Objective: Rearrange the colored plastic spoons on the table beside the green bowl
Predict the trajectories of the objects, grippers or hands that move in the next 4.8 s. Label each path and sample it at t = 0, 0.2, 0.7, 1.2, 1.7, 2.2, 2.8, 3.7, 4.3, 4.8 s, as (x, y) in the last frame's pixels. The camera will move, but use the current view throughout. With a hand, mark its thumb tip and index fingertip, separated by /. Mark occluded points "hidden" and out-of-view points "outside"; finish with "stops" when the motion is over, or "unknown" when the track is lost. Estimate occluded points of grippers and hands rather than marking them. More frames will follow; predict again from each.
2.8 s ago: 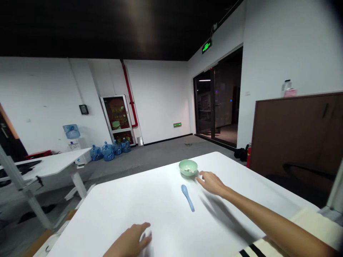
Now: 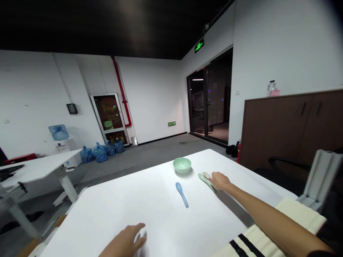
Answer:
green plastic spoon: (206, 181) (206, 180) (200, 181) (199, 185) stops
right hand: (210, 180)/(214, 182) (209, 184)/(208, 180) (205, 186)/(206, 184) (203, 190)/(206, 190) (199, 183)/(205, 186) (188, 189)/(189, 179) (190, 192)/(190, 181) (205, 165)/(208, 167) (212, 183)/(218, 182) (216, 188)/(217, 184)

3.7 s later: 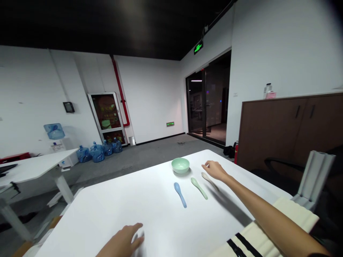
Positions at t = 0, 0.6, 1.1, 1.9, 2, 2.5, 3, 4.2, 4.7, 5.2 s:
beige plastic spoon: (210, 181) (210, 181) (210, 178) (205, 173) (202, 168) (188, 160) (182, 162) (181, 168) stops
right hand: (203, 166)/(206, 167) (210, 183)/(216, 182) (214, 188)/(215, 184) (210, 178)/(212, 178) (206, 174)/(210, 176) (192, 166)/(196, 168) (187, 166)/(189, 167) (182, 169)/(185, 169) (187, 170)/(191, 169) (194, 181)/(196, 176)

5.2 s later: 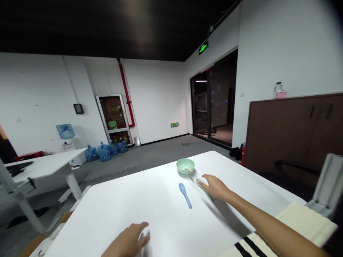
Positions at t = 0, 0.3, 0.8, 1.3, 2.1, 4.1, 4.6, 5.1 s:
beige plastic spoon: (188, 169) (188, 169) (188, 169) (188, 169) (188, 169) hidden (184, 168) (189, 183)

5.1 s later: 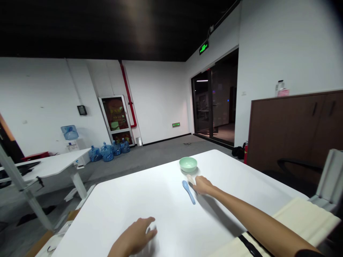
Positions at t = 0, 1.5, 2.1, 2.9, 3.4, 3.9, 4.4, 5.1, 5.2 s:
beige plastic spoon: (192, 181) hidden (194, 189) stops
blue plastic spoon: (189, 192) (185, 181) (212, 174) (214, 178) (210, 178) stops
right hand: (196, 188)/(197, 188) (189, 187)/(193, 190) (218, 180)/(219, 179) (219, 184)/(220, 182) (204, 170)/(207, 168) (203, 180)/(203, 171) (202, 180)/(202, 172) (198, 176)/(200, 174) (195, 175)/(198, 175)

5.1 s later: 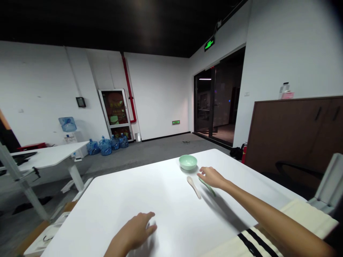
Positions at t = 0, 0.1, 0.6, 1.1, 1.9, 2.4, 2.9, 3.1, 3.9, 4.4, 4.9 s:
beige plastic spoon: (194, 187) (194, 187) (194, 187) (192, 184) (188, 160) (188, 165) stops
right hand: (198, 174)/(200, 172) (196, 173)/(197, 172) (193, 185)/(199, 187) (197, 192)/(197, 190) (193, 162)/(195, 163) (189, 164)/(192, 166) (192, 163)/(196, 166) (195, 168)/(198, 169) (197, 179)/(197, 173) (196, 179)/(197, 174) (196, 180)/(198, 178)

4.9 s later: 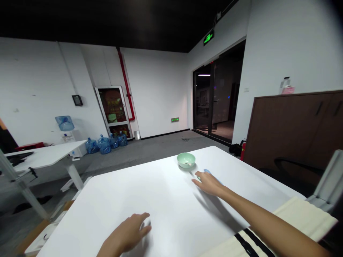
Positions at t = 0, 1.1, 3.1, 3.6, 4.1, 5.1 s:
beige plastic spoon: (188, 163) (188, 163) hidden (189, 160) (193, 180) (198, 185)

